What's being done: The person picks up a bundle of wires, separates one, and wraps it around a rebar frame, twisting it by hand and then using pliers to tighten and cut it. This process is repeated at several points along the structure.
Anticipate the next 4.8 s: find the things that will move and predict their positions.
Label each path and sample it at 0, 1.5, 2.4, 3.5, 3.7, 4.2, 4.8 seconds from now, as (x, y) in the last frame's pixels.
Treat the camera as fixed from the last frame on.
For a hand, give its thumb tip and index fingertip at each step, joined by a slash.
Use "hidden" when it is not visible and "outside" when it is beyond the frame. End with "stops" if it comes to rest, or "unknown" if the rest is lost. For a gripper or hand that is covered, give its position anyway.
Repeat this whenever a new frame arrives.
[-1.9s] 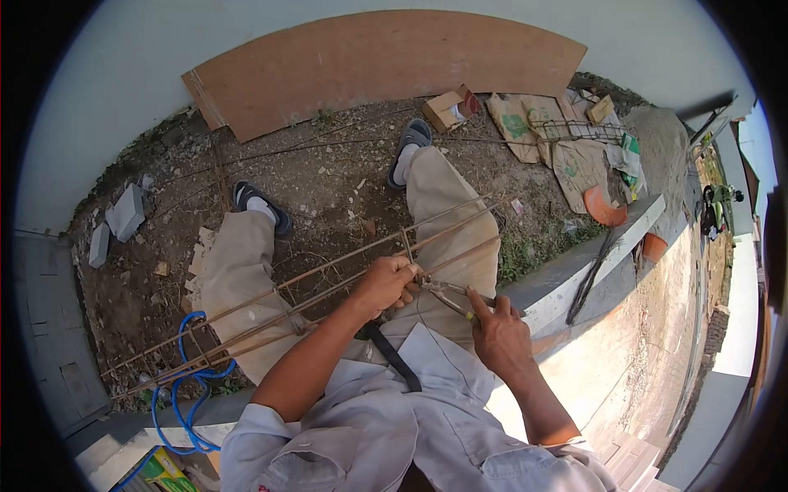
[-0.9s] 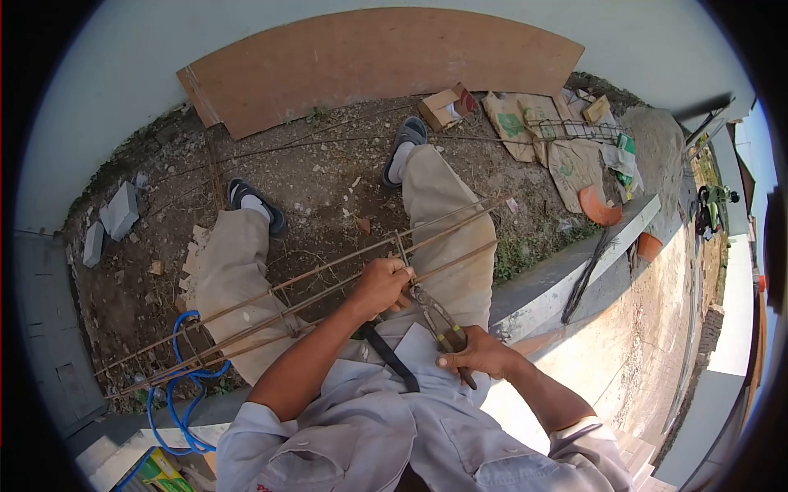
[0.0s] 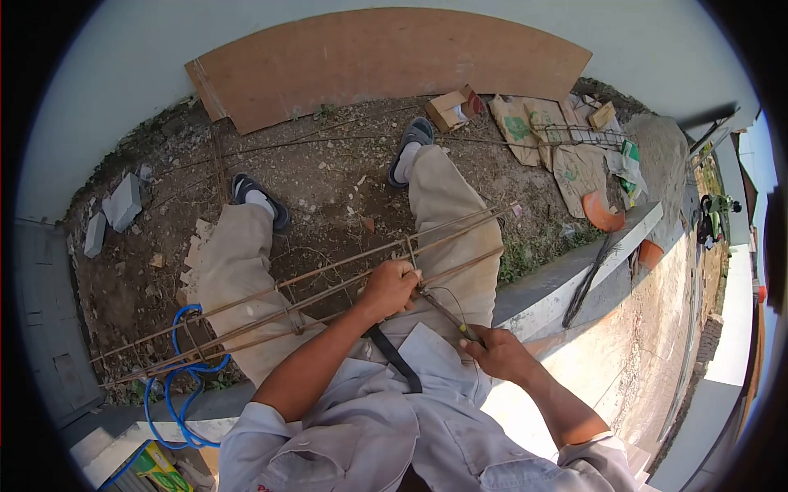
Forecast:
rebar frame with stirrups: (310, 294) (309, 297) (309, 297) (325, 283) (340, 282) stops
long-handled pliers: (453, 320) (465, 339) (464, 344) (486, 315) (531, 312) (542, 312) (538, 311)
left hand: (419, 274)/(415, 286) (462, 324)/(462, 319) (466, 333)/(470, 327) (409, 249)/(404, 219) (417, 249)/(408, 224) (418, 255)/(409, 230) (417, 256)/(411, 230)
right hand: (462, 343)/(471, 332) (462, 351)/(476, 341) (455, 360)/(472, 347) (484, 342)/(483, 351) (521, 326)/(524, 326) (533, 330)/(549, 318) (541, 320)/(542, 321)

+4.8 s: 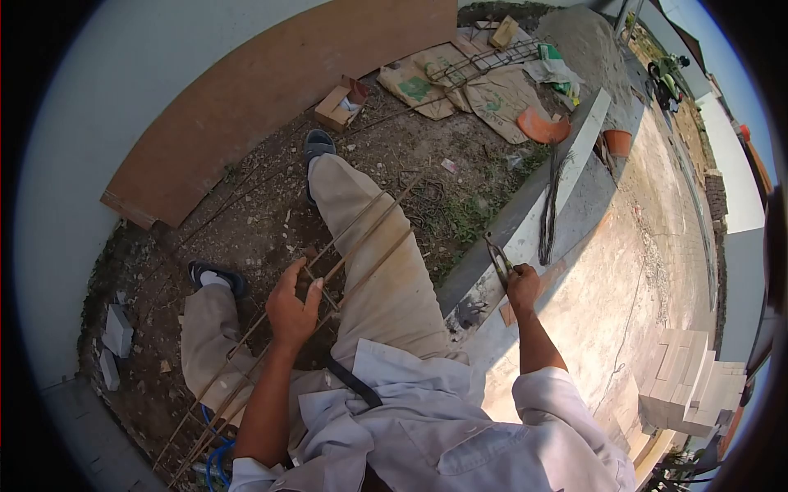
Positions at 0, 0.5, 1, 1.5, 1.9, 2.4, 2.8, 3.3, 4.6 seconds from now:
rebar frame with stirrups: (278, 330) (279, 330) (272, 340) (270, 352) (267, 354) (270, 353) stops
long-handled pliers: (501, 264) (489, 278) stops
bundle of dark tie wires: (549, 212) (549, 209) (550, 190) (535, 216) stops
thin tie wire: hidden hidden hidden (343, 268) (338, 293) (340, 299) (343, 280) (343, 307) (324, 294)
left hand: (316, 283)/(301, 261) (317, 282)/(301, 261) (312, 279)/(299, 262) (304, 273)/(303, 276) (302, 268)/(298, 281) (306, 276)/(300, 285) (306, 277)/(300, 287) (313, 278)/(303, 286) (313, 280)/(306, 287)
right hand: (512, 271)/(515, 271) (527, 252)/(528, 255) (540, 221)/(541, 223) (337, 306)/(343, 294) (327, 313)/(329, 303) (332, 316)/(332, 306) (341, 312)/(339, 300) (350, 317)/(351, 317) (322, 319)/(329, 317)

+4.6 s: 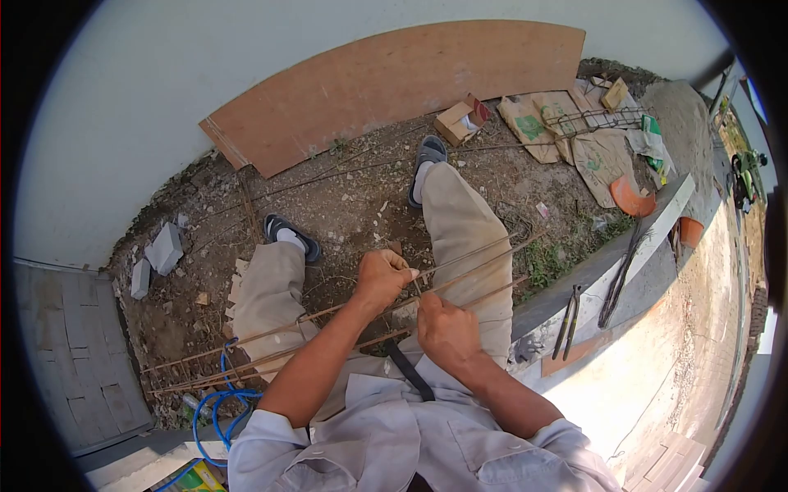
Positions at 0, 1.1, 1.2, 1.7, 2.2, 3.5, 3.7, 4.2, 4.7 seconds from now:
rebar frame with stirrups: (342, 327) (338, 333) (340, 334) (339, 333) (338, 331) (336, 336) (337, 333) (361, 324) (340, 334)
thin tie wire: (425, 288) (427, 272) (430, 290) (446, 269) (429, 275) (572, 186) (409, 261) (406, 262) (414, 278)
left hand: (414, 272)/(406, 276) (422, 284)/(411, 282) (421, 280)/(409, 281) (422, 280)/(409, 281) (417, 275)/(407, 275) (422, 285)/(415, 282) (424, 285)/(416, 278) (415, 265)/(409, 271) (416, 291)/(410, 274)
right hand: (421, 309)/(428, 309) (432, 269)/(446, 273) (435, 291)/(448, 291) (434, 306)/(439, 293) (437, 302)/(435, 294) (438, 293)/(442, 295) (410, 265)/(410, 259) (594, 286)/(601, 281) (561, 332)/(574, 329)

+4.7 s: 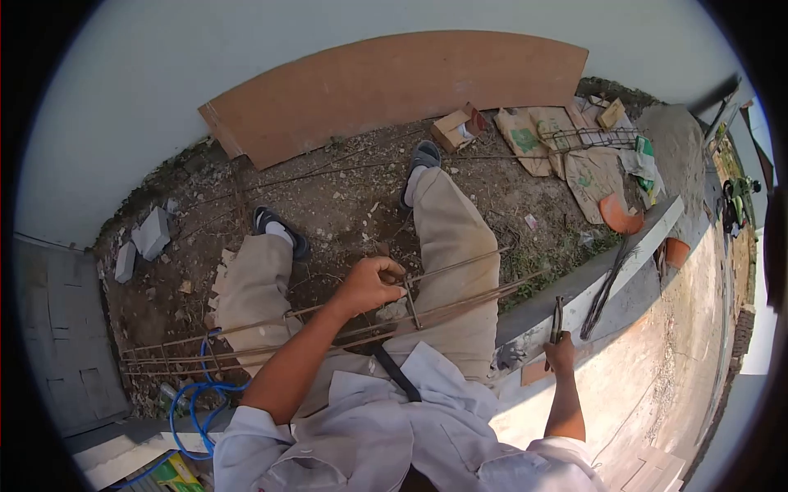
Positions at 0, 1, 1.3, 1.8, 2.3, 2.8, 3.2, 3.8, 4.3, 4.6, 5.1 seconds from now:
long-handled pliers: (555, 330) (370, 228) (346, 224) (322, 234) (354, 220) (350, 230) (363, 228) (397, 234) (374, 244) (404, 234) (395, 233)
thin tie wire: (404, 278) (404, 274) (392, 274) (390, 272) (475, 151) (478, 155) (515, 169) (521, 154) (361, 89) (415, 96) (514, 121)
left hand: (405, 291)/(400, 274) (401, 292)/(387, 284) (396, 291)/(384, 286) (394, 294)/(383, 284) (431, 236)/(415, 224) (428, 250)/(414, 238) (445, 242)/(433, 217) (448, 238)/(431, 222) (432, 251)/(434, 228) (451, 246)/(426, 219) (442, 254)/(433, 232)
right hand: (544, 342)/(556, 339) (451, 229)/(418, 210) (426, 220)/(398, 212) (406, 209)/(409, 197) (407, 218)/(408, 208) (413, 204)/(414, 196) (411, 205)/(408, 194) (441, 217)/(442, 213) (414, 209)/(408, 199) (445, 219)/(449, 219) (429, 219)/(428, 207)

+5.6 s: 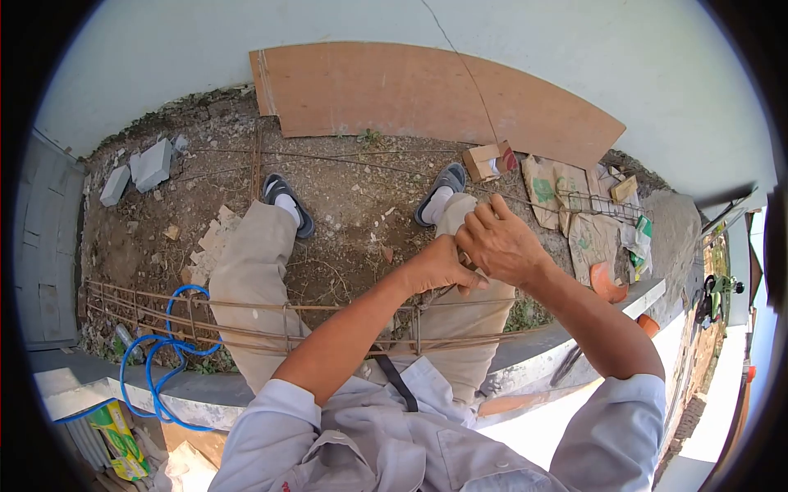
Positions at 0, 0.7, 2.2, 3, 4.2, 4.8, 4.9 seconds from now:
rebar frame with stirrups: (318, 328) (345, 321) (309, 319) (267, 323) (355, 330) (394, 331) (397, 324)
long-handled pliers: (461, 261) (588, 308) (525, 372) stops
left hand: (484, 288)/(480, 263) (436, 315)/(429, 284) (411, 254)/(417, 254) (199, 321)/(192, 325) (231, 342)/(213, 334) (320, 328)/(284, 334) (318, 312)/(286, 318)
right hand: (474, 242)/(476, 236) (590, 336)/(596, 331) (445, 337)/(459, 318) (453, 338)/(457, 319) (548, 330)/(557, 319) (578, 297)/(582, 291) (596, 298)/(599, 296)

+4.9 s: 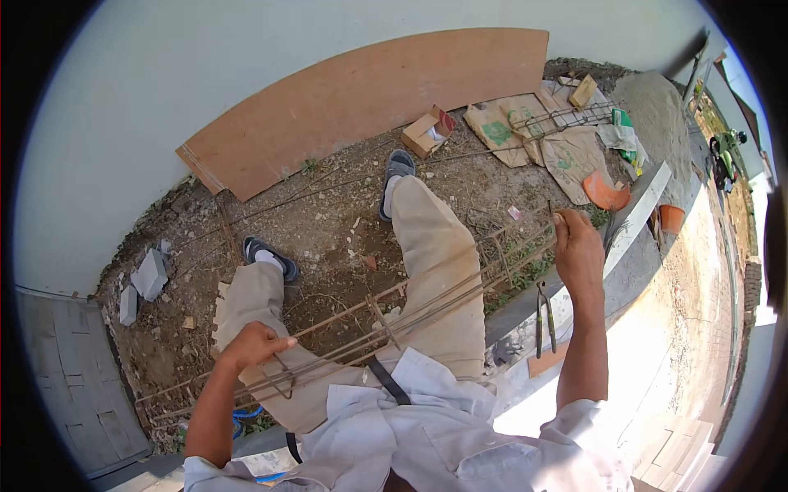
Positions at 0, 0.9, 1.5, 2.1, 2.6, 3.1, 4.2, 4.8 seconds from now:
rebar frame with stirrups: (369, 327) (332, 339) (305, 366) (334, 370) (325, 354) (336, 330) (332, 329) (342, 324)
left hand: (292, 341)/(273, 356) (268, 362)/(250, 354) (258, 370)/(259, 367) (208, 383)/(211, 376) (206, 373)/(208, 367) (215, 368)/(217, 368) (343, 336)/(326, 316) (374, 335)/(367, 333)
right hand: (555, 220)/(560, 215) (503, 269)/(510, 287) (530, 276)/(535, 298) (535, 306)/(537, 324) (498, 304)/(503, 316) (429, 312)/(437, 314) (419, 320)/(430, 323) (422, 320)/(428, 321)

